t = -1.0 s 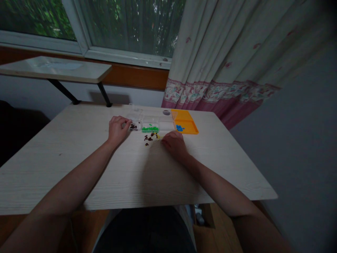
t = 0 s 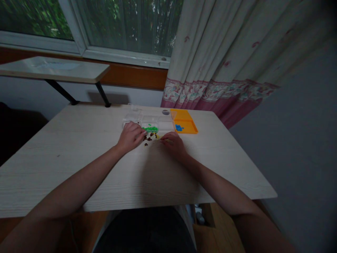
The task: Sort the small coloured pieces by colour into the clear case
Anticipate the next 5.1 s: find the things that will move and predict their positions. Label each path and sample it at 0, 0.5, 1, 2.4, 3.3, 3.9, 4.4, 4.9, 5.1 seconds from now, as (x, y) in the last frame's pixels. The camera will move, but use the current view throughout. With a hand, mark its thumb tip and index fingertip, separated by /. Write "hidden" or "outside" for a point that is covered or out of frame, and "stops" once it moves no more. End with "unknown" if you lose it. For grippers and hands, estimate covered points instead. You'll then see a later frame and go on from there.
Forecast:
small brown piece: hidden hidden (154, 140) (144, 131) (144, 130) (144, 131) (144, 130) stops
small brown piece: (146, 145) (146, 145) (146, 145) (146, 145) (146, 145) (146, 145) (146, 145) (145, 138) (146, 137)
left hand: (145, 134)/(145, 133) (155, 145)/(155, 138) (154, 143)/(153, 140) (145, 130)/(142, 130) (145, 130)/(142, 130) (145, 130)/(142, 130) (144, 129)/(141, 130) (142, 128)/(139, 128) (142, 128)/(140, 128)
right hand: (161, 140)/(160, 141) (158, 142)/(156, 143) (158, 141)/(155, 142) (149, 156)/(145, 145) (150, 153)/(152, 135) (156, 147)/(154, 139) (154, 148)/(151, 144) (149, 148)/(148, 148) (150, 148)/(148, 148)

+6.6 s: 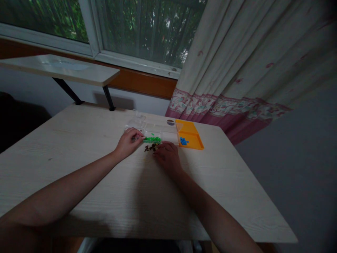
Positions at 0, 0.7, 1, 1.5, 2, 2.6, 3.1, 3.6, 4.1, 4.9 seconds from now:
small brown piece: hidden hidden hidden hidden hidden hidden (152, 148) (148, 144) (136, 133) (134, 132)
left hand: (144, 138)/(142, 137) (143, 136)/(140, 136) (138, 132)/(137, 131) (135, 132)/(139, 129) (150, 152)/(152, 148) (151, 153)/(153, 152) (150, 151)/(152, 150) (148, 145)/(148, 144) (136, 131)/(136, 131) (135, 131)/(135, 130)
right hand: (156, 154)/(155, 153) (155, 155)/(154, 154) (158, 152)/(156, 151) (158, 151)/(156, 151) (158, 151)/(155, 150) (156, 153)/(153, 151) (157, 152)/(152, 150) (162, 150)/(158, 145) (159, 153)/(158, 150) (160, 152)/(158, 151)

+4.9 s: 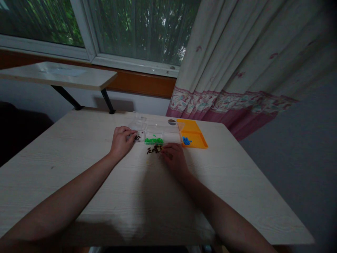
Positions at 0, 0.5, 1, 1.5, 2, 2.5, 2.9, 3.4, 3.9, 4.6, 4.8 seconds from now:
small brown piece: hidden hidden hidden (156, 150) (140, 136) (136, 134) (137, 135) (136, 134) hidden hidden hidden
left hand: (136, 134)/(136, 132) (142, 140)/(145, 136) (155, 153)/(157, 149) (155, 153)/(156, 150) (140, 136)/(139, 134) (136, 133)/(135, 132) (137, 134)/(136, 132) (136, 134)/(137, 133) (151, 152)/(155, 148) (153, 154)/(154, 152) (151, 152)/(152, 149)

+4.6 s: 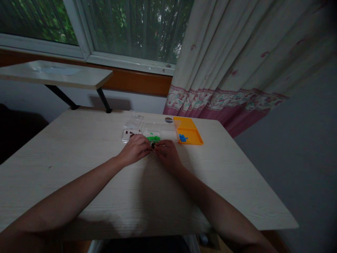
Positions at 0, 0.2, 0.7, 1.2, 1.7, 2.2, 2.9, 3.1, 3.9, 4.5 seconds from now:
small brown piece: (152, 148) (151, 147) (131, 134) (132, 133) (132, 132) hidden hidden hidden hidden hidden
small brown piece: hidden hidden hidden hidden hidden hidden hidden (152, 146) (144, 140) (134, 133)
left hand: (151, 152)/(151, 150) (149, 149)/(149, 147) (130, 130)/(130, 132) (133, 131)/(132, 131) (132, 131)/(133, 131) (130, 130)/(133, 127) (151, 149)/(154, 147) (150, 147)/(152, 148) (143, 139)/(144, 139) (135, 132)/(134, 132)

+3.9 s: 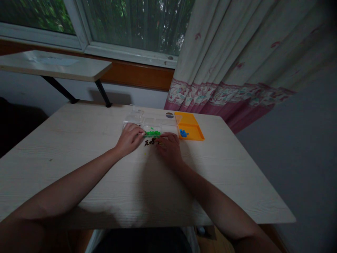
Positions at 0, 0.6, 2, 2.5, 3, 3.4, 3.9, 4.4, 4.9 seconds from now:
small brown piece: (144, 134) (134, 127) hidden hidden hidden hidden hidden hidden hidden
small brown piece: hidden hidden hidden (151, 143) (140, 131) (137, 129) (138, 129) (137, 129) (135, 128)
left hand: (143, 134)/(144, 134) (135, 126)/(134, 127) (149, 145)/(152, 140) (150, 146)/(151, 143) (140, 132)/(139, 132) (137, 129)/(136, 129) (137, 129)/(136, 129) (138, 129)/(136, 129) (135, 128)/(135, 127)

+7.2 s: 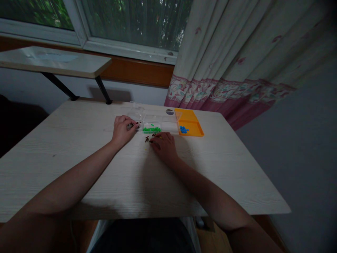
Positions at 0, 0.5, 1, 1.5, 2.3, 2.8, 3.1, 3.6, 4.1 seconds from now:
small brown piece: hidden hidden hidden (153, 140) (146, 131) (135, 124) stops
left hand: (138, 125)/(136, 124) (138, 125)/(136, 124) (137, 124)/(137, 123) (151, 142)/(154, 136) (145, 133)/(145, 131) (135, 123)/(135, 124) (136, 123)/(135, 124) (135, 123)/(135, 123) (133, 122)/(135, 120)
right hand: (152, 143)/(151, 141) (153, 142)/(152, 141) (155, 139)/(154, 139) (155, 138)/(154, 138) (160, 135)/(157, 134) (161, 139)/(160, 138) (161, 140)/(160, 138) (161, 139)/(161, 139) (163, 136)/(163, 137)

